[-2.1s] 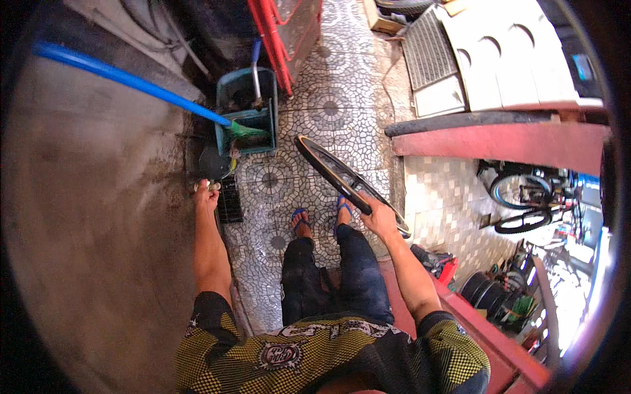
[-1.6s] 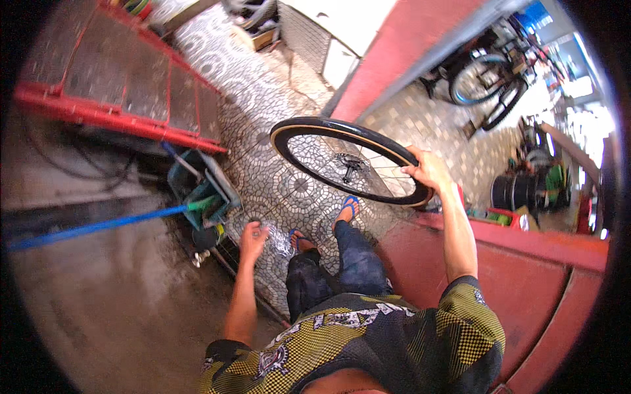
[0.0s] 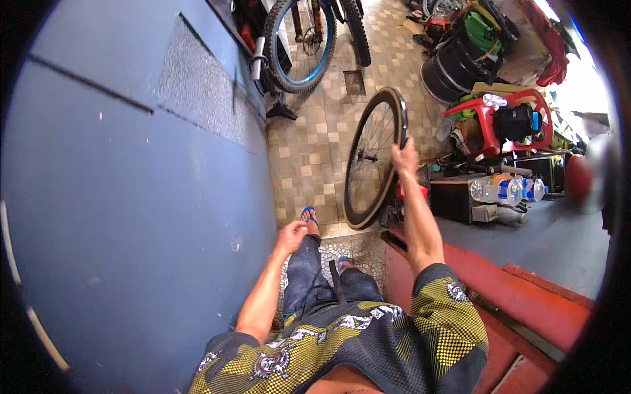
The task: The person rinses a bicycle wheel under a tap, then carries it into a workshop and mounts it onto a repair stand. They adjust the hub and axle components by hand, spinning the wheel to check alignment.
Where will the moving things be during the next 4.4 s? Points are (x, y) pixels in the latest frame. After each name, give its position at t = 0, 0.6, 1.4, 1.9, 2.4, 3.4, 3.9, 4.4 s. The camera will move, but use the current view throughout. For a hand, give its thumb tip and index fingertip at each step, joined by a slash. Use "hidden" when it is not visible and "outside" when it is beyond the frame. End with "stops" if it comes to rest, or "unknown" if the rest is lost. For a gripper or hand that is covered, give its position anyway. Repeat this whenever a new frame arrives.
black bicycle wheel with tan sidewall tire: (375, 158) (401, 115) (417, 26) outside outside outside outside outside
left hand: (306, 228)/(306, 224) (286, 158)/(283, 156) (319, 77)/(316, 81) (341, 29)/(339, 34) (358, 32)/(356, 39) outside outside outside
right hand: (386, 149)/(402, 137) (409, 118)/(429, 106) (427, 22)/(435, 20) outside outside outside outside outside

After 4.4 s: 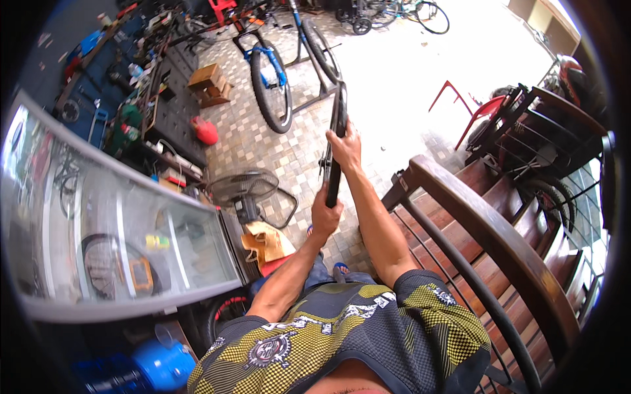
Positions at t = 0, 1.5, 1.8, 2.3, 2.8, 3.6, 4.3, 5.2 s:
black bicycle wheel with tan sidewall tire: (334, 153) (375, 23) (378, 10) outside outside outside outside outside
left hand: (337, 198)/(326, 181) (327, 28)/(331, 37) (336, 3)/(339, 7) outside outside outside (278, 4)/(279, 11) (270, 3)/(272, 7)
right hand: (327, 133)/(343, 117) (432, 46)/(426, 53) (426, 36)/(422, 43) (391, 16)/(388, 24) (362, 5)/(359, 12) outside outside outside

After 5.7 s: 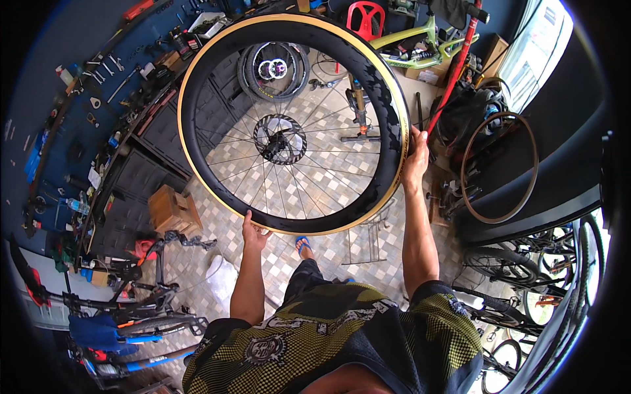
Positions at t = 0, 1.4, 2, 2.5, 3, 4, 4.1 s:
black bicycle wheel with tan sidewall tire: (285, 135) (222, 42) (269, 10) (313, 4) outside (413, 0) (413, 3)
left hand: (247, 210)/(257, 214) (175, 103)/(180, 105) (214, 25)/(212, 27) outside outside outside outside
right hand: (423, 131)/(405, 125) (295, 31)/(289, 36) (327, 36)/(320, 40) (349, 45)/(344, 49) (366, 34)/(365, 34) (366, 35)/(377, 36) (364, 37)/(375, 39)

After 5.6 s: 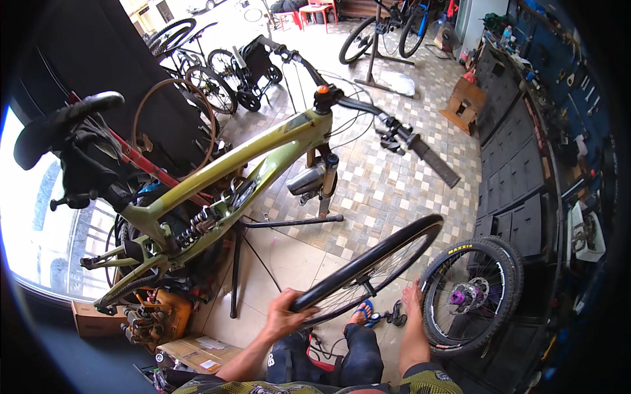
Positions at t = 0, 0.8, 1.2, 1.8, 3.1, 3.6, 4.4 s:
black bicycle wheel with tan sidewall tire: (363, 275) (345, 292) (352, 314) (373, 300) (368, 289) (361, 288) (354, 283)
left hand: (318, 309)/(307, 298) (348, 300)/(340, 293) (354, 321)/(347, 313) (344, 290)/(345, 289) (346, 285)/(348, 283) (347, 283)/(347, 285) (340, 279)/(340, 282)
right hand: (419, 279)/(414, 282) (378, 286)/(379, 281) (374, 297)/(379, 290) (366, 302)/(373, 296) (372, 298)/(369, 290) (370, 273)/(365, 281) (363, 280)/(368, 277)

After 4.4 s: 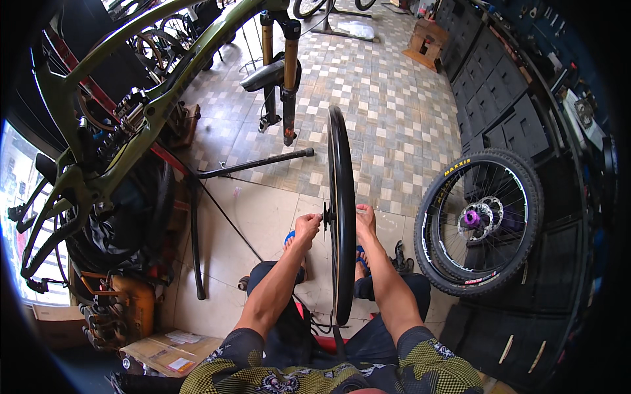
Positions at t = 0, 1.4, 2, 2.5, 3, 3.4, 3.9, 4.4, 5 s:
black bicycle wheel with tan sidewall tire: (340, 216) (348, 217) (345, 219) (352, 218) (353, 218) (361, 216) stops
right hand: (351, 211)/(356, 207) (354, 214)/(359, 211) (348, 211)/(355, 212) (352, 211)/(358, 212) (362, 209)/(358, 215) (364, 216)/(368, 213) stops

